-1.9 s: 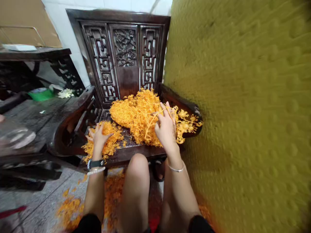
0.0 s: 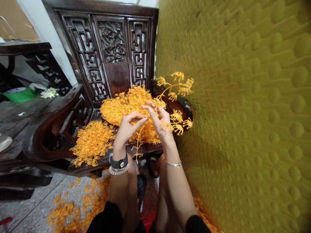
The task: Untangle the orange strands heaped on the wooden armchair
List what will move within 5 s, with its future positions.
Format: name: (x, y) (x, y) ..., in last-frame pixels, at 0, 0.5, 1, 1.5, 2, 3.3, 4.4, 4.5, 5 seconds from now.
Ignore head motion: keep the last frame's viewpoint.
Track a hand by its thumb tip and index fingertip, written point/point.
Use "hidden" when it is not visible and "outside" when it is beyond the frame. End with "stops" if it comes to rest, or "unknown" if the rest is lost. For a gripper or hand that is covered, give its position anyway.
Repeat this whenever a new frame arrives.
orange plastic branching sprig: (164, 109) (160, 116) (149, 120) (133, 131) (114, 153) (126, 142) (139, 161) (161, 144) (137, 149)
left hand: (146, 119)/(145, 120) (145, 123)/(146, 113) (145, 109)/(127, 94) (98, 106)/(120, 108) (91, 116)/(91, 127) (110, 109)/(114, 110) (84, 115)/(85, 122) (81, 114)/(86, 121) (106, 120)/(93, 119)
right hand: (150, 107)/(145, 100) (160, 105)/(147, 107) (138, 122)/(136, 128) (132, 131)/(134, 139) (116, 147)/(120, 154) (129, 134)/(126, 130) (146, 148)/(142, 142) (149, 144)/(146, 137) (142, 146)/(137, 132)

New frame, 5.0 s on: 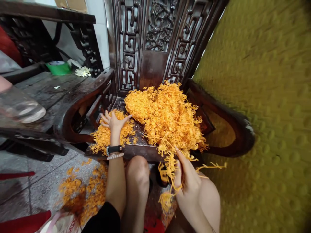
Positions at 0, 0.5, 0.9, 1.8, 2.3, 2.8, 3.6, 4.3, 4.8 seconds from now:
orange plastic branching sprig: (173, 170) (171, 141) (153, 173) (184, 144) (162, 143) (151, 151) (149, 150) (166, 157) (178, 173)
left hand: (131, 115)/(118, 110) (166, 111)/(175, 112) (130, 107)/(137, 114) (183, 152)/(171, 107) (154, 111)/(154, 119) (140, 111)/(138, 120) (133, 107)/(128, 114) (120, 115)/(112, 117) (114, 117)/(110, 118)
right hand: (178, 166)/(178, 148) (173, 139)/(170, 123) (159, 167)/(151, 152) (184, 128)/(192, 116) (158, 139)/(165, 126) (151, 152)/(152, 162) (150, 153)/(154, 165) (165, 154)/(161, 150) (163, 142)/(166, 148)

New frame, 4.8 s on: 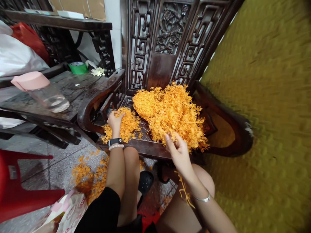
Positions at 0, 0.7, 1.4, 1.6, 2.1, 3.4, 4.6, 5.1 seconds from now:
orange plastic branching sprig: (176, 162) (165, 142) (161, 134) (162, 135) (161, 147) (159, 138) (179, 154) (177, 150)
left hand: (123, 113)/(119, 114) (129, 120)/(117, 109) (155, 133)/(151, 105) (170, 139)/(164, 108) (159, 115)/(166, 114) (145, 101)/(147, 112) (120, 102)/(125, 105) (126, 105)/(127, 111)
right hand: (166, 136)/(167, 142) (166, 119)/(160, 117) (166, 115)/(159, 117) (168, 116)/(164, 114) (161, 123)/(159, 115) (155, 131)/(153, 136) (178, 129)/(176, 130) (178, 126)/(173, 132)

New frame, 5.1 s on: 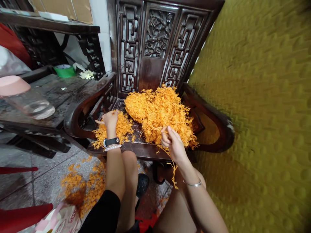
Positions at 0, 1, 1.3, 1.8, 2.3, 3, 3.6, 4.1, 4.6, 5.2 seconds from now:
orange plastic branching sprig: (168, 150) (159, 151) (155, 155) (158, 153) (198, 152) (180, 157) (203, 175) (248, 188) (253, 201) hidden
small orange plastic floret: hidden hidden hidden hidden hidden hidden hidden (94, 124) (104, 128) (128, 145)
left hand: (117, 108)/(119, 113) (141, 102)/(154, 107) (137, 101)/(154, 112) (138, 108)/(140, 118) (97, 108)/(107, 115) (157, 113)/(164, 116) (162, 150)/(155, 157) (98, 124)/(97, 125) (107, 127)/(110, 127) (127, 143)/(131, 140)
right hand: (167, 127)/(163, 132) (160, 126)/(156, 133) (153, 129)/(150, 137) (161, 128)/(160, 140) (199, 139)/(197, 154) (197, 129)/(196, 142) (213, 148)/(219, 165) (232, 189)/(224, 181) (224, 199)/(234, 179) unknown

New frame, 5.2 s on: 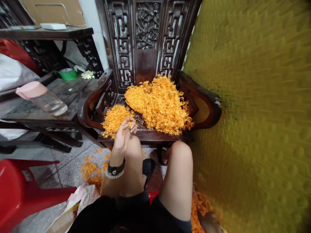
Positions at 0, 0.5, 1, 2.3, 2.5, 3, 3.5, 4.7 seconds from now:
small orange plastic floret: (130, 125) (155, 153) (155, 159) (135, 142) (115, 131) hidden hidden hidden
left hand: (130, 123)/(132, 121) (160, 158)/(156, 152) (156, 162)/(156, 163) (135, 145)/(136, 148) (119, 130)/(118, 128) (133, 105)/(126, 101) (164, 118)/(164, 120) (141, 114)/(142, 118)

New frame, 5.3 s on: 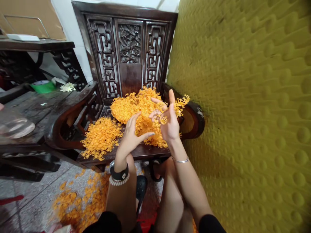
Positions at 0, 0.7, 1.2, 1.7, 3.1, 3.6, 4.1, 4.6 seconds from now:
orange plastic branching sprig: (169, 113) (178, 129) (155, 136) (141, 142) (138, 156) (139, 165) (145, 163) (156, 157)
left hand: (151, 132)/(142, 114) (150, 133)/(156, 130) (150, 141)/(151, 138) unknown
right hand: (172, 104)/(170, 88) (224, 102)/(209, 83) (165, 104)/(147, 102) (151, 122)/(140, 135) (126, 149)/(120, 148) unknown

